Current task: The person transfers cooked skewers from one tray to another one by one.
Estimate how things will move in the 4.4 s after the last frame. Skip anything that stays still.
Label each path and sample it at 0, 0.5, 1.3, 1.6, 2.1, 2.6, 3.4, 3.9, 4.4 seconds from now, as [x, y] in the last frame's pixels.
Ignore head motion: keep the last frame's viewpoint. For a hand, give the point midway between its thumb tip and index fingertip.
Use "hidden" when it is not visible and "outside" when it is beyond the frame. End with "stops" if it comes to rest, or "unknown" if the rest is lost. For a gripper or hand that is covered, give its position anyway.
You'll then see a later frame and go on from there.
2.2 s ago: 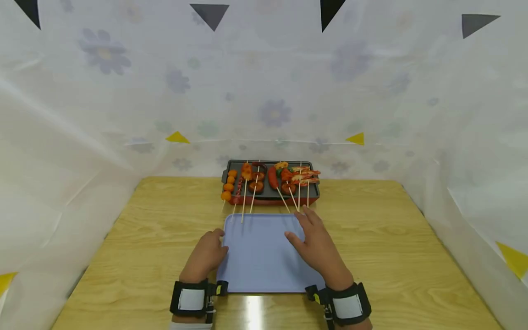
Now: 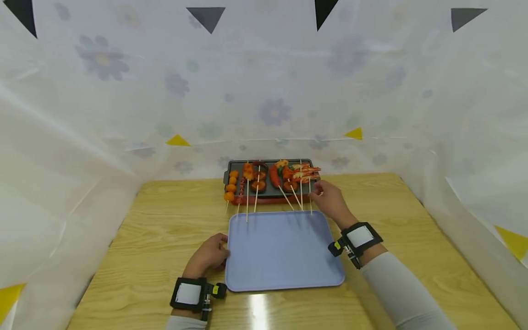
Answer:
shrimp skewer: [309, 178] [310, 178] [311, 181] [314, 184] [316, 186] [319, 185] [322, 186] [320, 188] [316, 195]
right hand: [313, 191] [314, 191] [317, 195] [319, 198] [321, 204] [326, 204] [330, 206] [328, 209] [326, 217]

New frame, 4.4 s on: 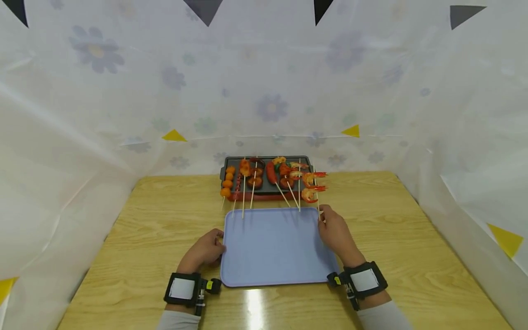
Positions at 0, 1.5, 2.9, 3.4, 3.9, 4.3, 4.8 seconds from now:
shrimp skewer: [313, 192] [318, 221] [317, 230] stops
right hand: [322, 214] [329, 244] [326, 254] [323, 239] [316, 235] [316, 231] [320, 219]

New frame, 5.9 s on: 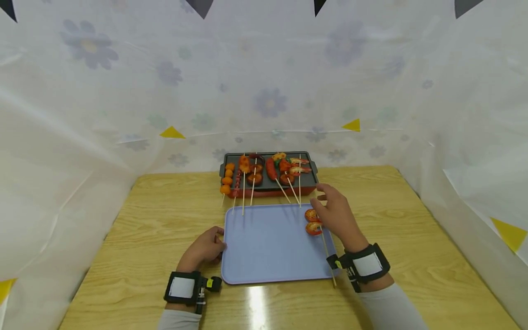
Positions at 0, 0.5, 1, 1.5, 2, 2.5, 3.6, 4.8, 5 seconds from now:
shrimp skewer: [298, 171] [298, 171] [298, 171] [298, 171] [302, 174] [303, 173] [304, 172] [309, 173] [313, 178]
right hand: [316, 192] [313, 187] [306, 188] [306, 188] [306, 195] [306, 200] [307, 201] [314, 202] [317, 206]

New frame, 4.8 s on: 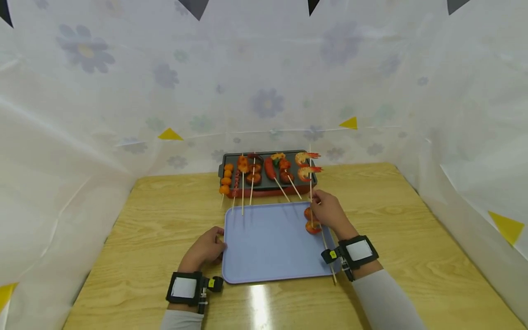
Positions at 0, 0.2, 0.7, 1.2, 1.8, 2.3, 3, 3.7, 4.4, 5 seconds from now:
shrimp skewer: [307, 172] [311, 177] [314, 186] [312, 199] [309, 213] [305, 220] stops
right hand: [313, 200] [316, 204] [319, 214] [320, 228] [317, 242] [313, 249] [317, 236] [313, 225] [307, 190] [297, 183]

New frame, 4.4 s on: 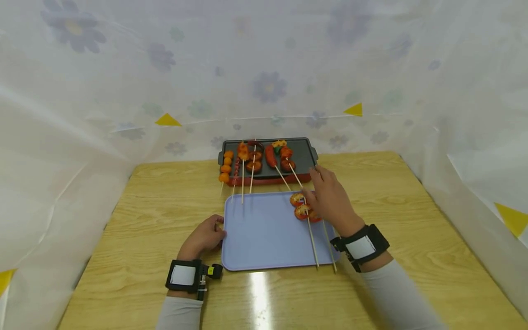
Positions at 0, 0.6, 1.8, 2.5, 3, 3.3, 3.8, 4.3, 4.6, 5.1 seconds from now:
mixed vegetable and meat skewer: [287, 159] [287, 159] [287, 158] [289, 156] [291, 156] [296, 153] [300, 160] [303, 160] [305, 160] [308, 158]
right hand: [308, 181] [299, 173] [295, 181] [292, 183] [294, 183] [297, 181] [303, 190] stops

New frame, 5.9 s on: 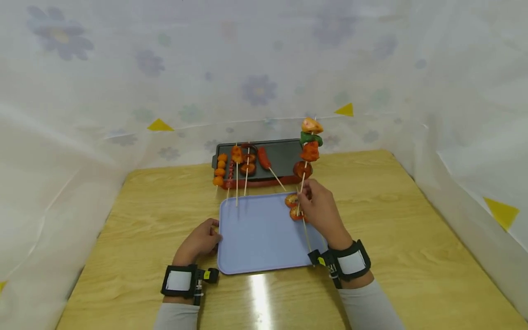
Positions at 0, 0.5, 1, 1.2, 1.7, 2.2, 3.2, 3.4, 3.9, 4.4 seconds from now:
mixed vegetable and meat skewer: [307, 159] [305, 172] [306, 188] [307, 194] [299, 205] [292, 211] [288, 213] stops
right hand: [302, 192] [302, 206] [307, 221] [309, 226] [304, 236] [299, 242] [294, 233] [290, 226] [290, 217] [289, 193]

